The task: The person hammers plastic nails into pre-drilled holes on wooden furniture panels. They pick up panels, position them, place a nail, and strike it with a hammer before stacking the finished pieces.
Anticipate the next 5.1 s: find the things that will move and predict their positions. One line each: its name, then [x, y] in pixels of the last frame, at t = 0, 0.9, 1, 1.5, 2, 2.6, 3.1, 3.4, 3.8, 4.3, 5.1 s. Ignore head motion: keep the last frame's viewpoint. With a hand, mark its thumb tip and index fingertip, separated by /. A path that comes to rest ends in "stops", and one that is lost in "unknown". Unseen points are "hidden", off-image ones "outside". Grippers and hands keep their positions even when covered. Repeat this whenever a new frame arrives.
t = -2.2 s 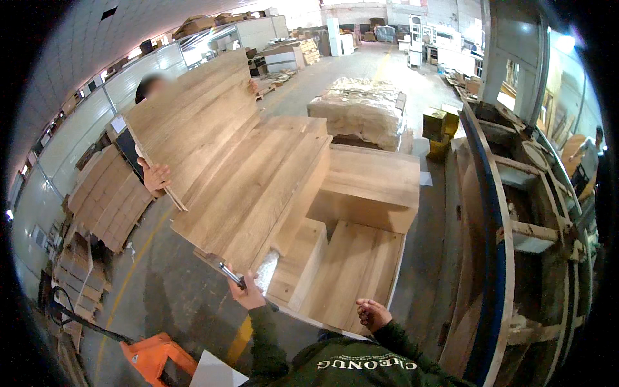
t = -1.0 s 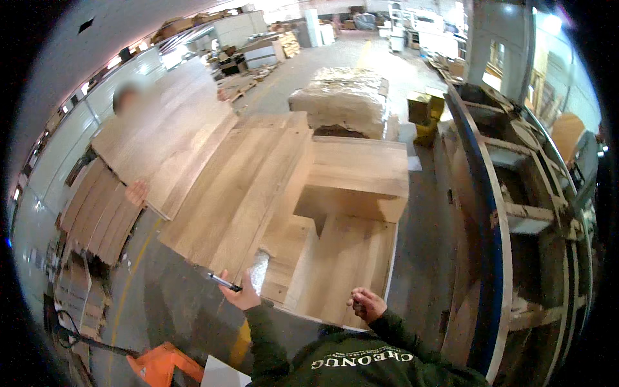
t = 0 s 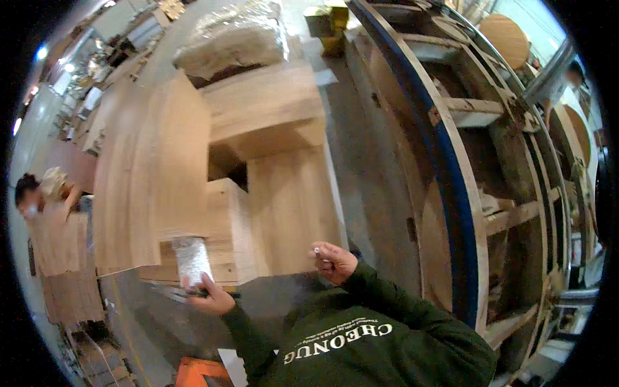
steel claw hammer with black grip: [186, 290] [307, 221] [309, 220] [317, 220] [317, 215] [323, 210] [319, 214] [309, 213] [307, 213] [306, 213] [319, 219]
small white plastic nail: [316, 250] [339, 208] [333, 205] hidden hidden hidden [329, 201] stops
small white plastic nail: hidden hidden hidden hidden hidden hidden [345, 222] [348, 218] [343, 218] [333, 209] [331, 210]
left hand: [203, 275]/[188, 278] [316, 226]/[315, 222] [317, 225]/[315, 221] [321, 226]/[318, 219] [323, 221]/[319, 218] [322, 218]/[318, 214] [323, 218]/[319, 213] [313, 221]/[308, 217] [310, 221]/[306, 218] [308, 222]/[305, 218] [320, 228]/[315, 224]
right hand: [320, 249]/[312, 247] [340, 206]/[338, 206] [335, 205]/[335, 203] [332, 203]/[332, 200] [332, 204]/[331, 199] [351, 230]/[347, 225] [348, 218]/[343, 219] [350, 214]/[345, 216] [346, 215]/[340, 215] [335, 211]/[336, 208] [344, 213]/[341, 205]

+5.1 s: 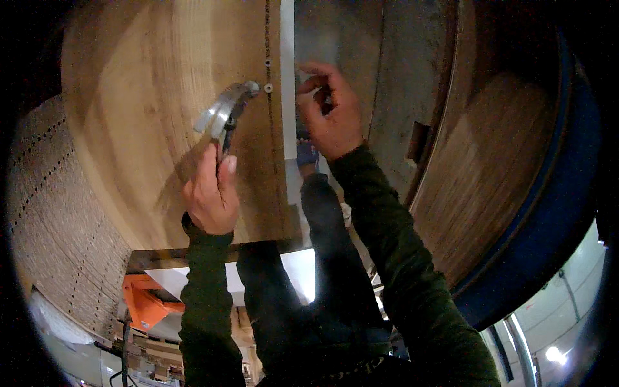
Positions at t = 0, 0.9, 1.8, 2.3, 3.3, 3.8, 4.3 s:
steel claw hammer with black grip: [226, 126] [238, 127] [137, 188] [180, 239] hidden hidden hidden
oak-pattern furniture panel: [172, 104] [172, 104] [177, 98] [274, 101] hidden hidden hidden
left hand: [228, 159]/[213, 141] [241, 156]/[228, 145] [164, 201]/[149, 186] [190, 238]/[190, 241] unknown
right hand: [311, 102]/[307, 77] [328, 132]/[319, 122] [283, 118]/[298, 104] [387, 154]/[375, 150] unknown

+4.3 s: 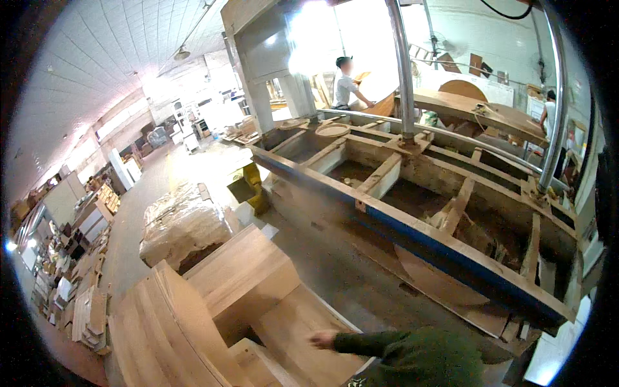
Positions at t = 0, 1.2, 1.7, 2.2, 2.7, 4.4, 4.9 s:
steel claw hammer with black grip: hidden [388, 257] [367, 302] [351, 339] [341, 337] [335, 329] outside
left hand: outside [408, 258]/[404, 255] [381, 296]/[381, 297] [364, 334]/[360, 335] [355, 335]/[352, 334] [343, 334]/[339, 336] outside
right hand: [309, 337]/[304, 339] [408, 246]/[403, 251] [384, 289]/[376, 298] [350, 313]/[351, 312] [343, 315]/[341, 313] [349, 338]/[347, 330] [376, 338]/[371, 338]

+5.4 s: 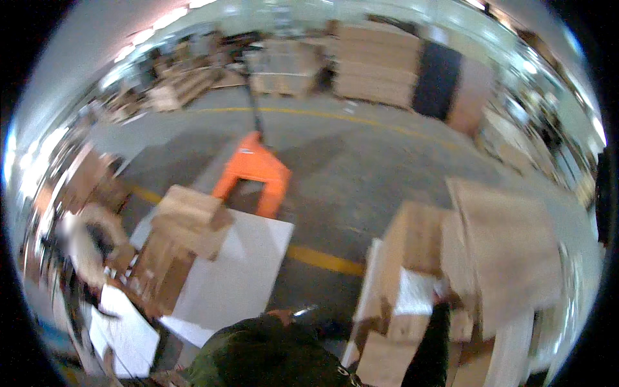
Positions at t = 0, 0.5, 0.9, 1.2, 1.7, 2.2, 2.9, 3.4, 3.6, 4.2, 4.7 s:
steel claw hammer with black grip: [300, 313] [274, 309] [290, 308] [294, 311] [318, 285] hidden hidden hidden hidden outside outside
left hand: [291, 320]/[286, 316] [275, 315]/[270, 313] [291, 313]/[286, 310] [296, 316]/[291, 313] [334, 282]/[331, 276] [405, 290]/[405, 283] [398, 297]/[398, 289] [396, 308]/[398, 301] [395, 317]/[398, 311] outside outside
right hand: [436, 288]/[439, 286] [440, 275]/[441, 274] [451, 279]/[451, 277] [443, 282]/[443, 281] [438, 282]/[438, 280] [443, 276]/[441, 273] [440, 283]/[439, 279] [439, 293]/[438, 287] [436, 308]/[435, 302] outside/[375, 381] outside

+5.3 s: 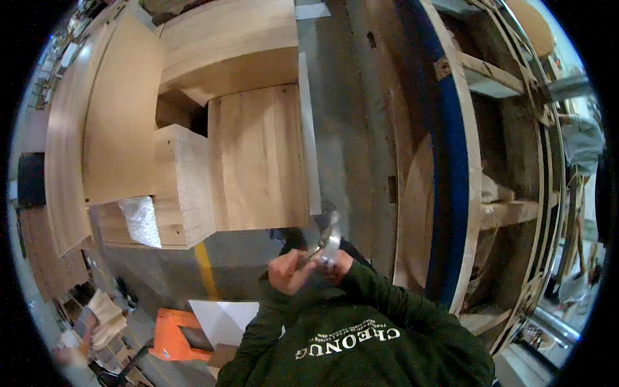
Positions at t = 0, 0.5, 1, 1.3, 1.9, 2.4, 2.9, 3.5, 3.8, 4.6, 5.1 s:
steel claw hammer with black grip: [319, 249] [307, 194] [279, 186] [283, 188] [289, 173] [291, 170] [285, 174] [290, 171] [252, 183] [243, 263] [201, 284]
oak-pattern furniture panel: [259, 160] [259, 160] [259, 160] [259, 160] [259, 160] [259, 160] [259, 160] [259, 160] [266, 165] [295, 198] [260, 183]
left hand: [313, 262]/[303, 255] [301, 208]/[295, 201] [288, 198]/[287, 198] [290, 201]/[288, 200] [287, 186]/[288, 183] [287, 183]/[283, 179] [287, 183]/[284, 181] [288, 184]/[283, 183] [260, 194]/[256, 192] [258, 263]/[255, 266] [226, 297]/[223, 299]
right hand: [317, 256]/[311, 261] [310, 204]/[307, 205] [303, 162]/[305, 156] [301, 158]/[301, 153] [304, 162]/[308, 152] [303, 172]/[305, 166] [303, 172]/[306, 168] [303, 187]/[308, 185] [307, 189]/[311, 187] [363, 209]/[371, 217] [378, 189]/[373, 196]

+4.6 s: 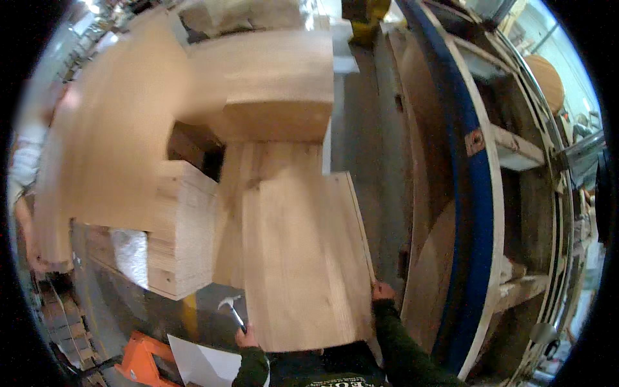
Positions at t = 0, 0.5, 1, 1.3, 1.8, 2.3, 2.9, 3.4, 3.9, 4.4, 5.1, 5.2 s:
steel claw hammer with black grip: [237, 316] [189, 337] [103, 337] [86, 322] [73, 296] [78, 285] [71, 306] [91, 318] [88, 323] [191, 368] [354, 344] [349, 345]
oak-pattern furniture panel: [308, 263] [284, 251] [115, 226] [93, 217] [91, 205] [109, 206] [119, 161] [95, 106] stops
left hand: [253, 320]/[249, 322] [215, 357]/[210, 356] [126, 354]/[120, 354] [104, 344]/[105, 333] [89, 317]/[90, 311] [93, 308]/[99, 306] [82, 316]/[75, 301] [104, 331]/[98, 317] [112, 353]/[105, 337] outside/[211, 383] [359, 367]/[355, 363] [344, 367]/[339, 364]
right hand: [375, 283]/[381, 292] [402, 271]/[394, 277] [289, 227]/[292, 230] [257, 240]/[260, 239] [254, 197]/[263, 208] [293, 193]/[302, 212] [228, 152]/[228, 147] [161, 134]/[163, 125] [128, 312]/[129, 326] outside/[200, 367] [366, 367]/[334, 360] [352, 364]/[327, 359]

